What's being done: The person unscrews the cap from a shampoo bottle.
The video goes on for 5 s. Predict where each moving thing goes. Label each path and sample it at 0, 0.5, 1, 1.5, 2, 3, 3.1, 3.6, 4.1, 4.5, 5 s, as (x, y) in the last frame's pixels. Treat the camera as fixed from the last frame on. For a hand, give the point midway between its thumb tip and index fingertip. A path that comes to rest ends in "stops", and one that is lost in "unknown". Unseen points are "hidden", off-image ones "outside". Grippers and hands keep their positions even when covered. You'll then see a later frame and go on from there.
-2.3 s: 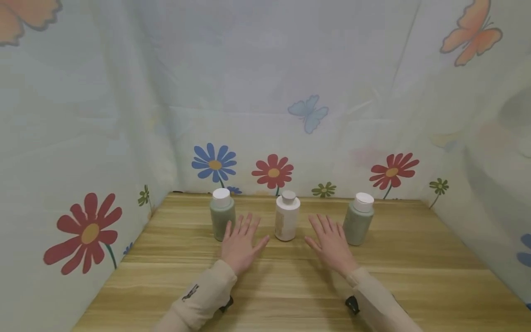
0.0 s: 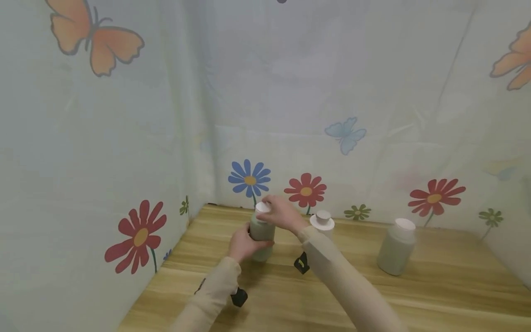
green shampoo bottle: (262, 233) (271, 239) (275, 253) (275, 258) stops
white screw cap: (263, 209) (278, 219) (288, 235) (287, 242) (287, 238) (288, 244) stops
left hand: (260, 232) (269, 240) (270, 256) stops
right hand: (255, 210) (268, 221) (275, 237) (276, 240) (277, 237) (279, 243) stops

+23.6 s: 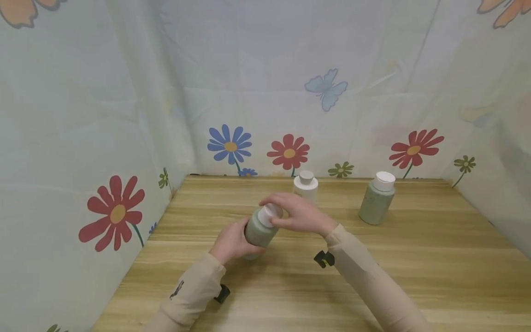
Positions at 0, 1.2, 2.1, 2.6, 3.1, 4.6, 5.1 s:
green shampoo bottle: (261, 231) (260, 230) (242, 213) (229, 208) (223, 212) stops
white screw cap: (270, 213) (272, 214) (271, 206) (258, 220) (253, 221) stops
left hand: (255, 235) (255, 235) (243, 210) (230, 206) (226, 208) (292, 199) (299, 199)
right hand: (259, 212) (262, 216) (265, 203) (252, 219) (248, 219) (301, 179) (295, 178)

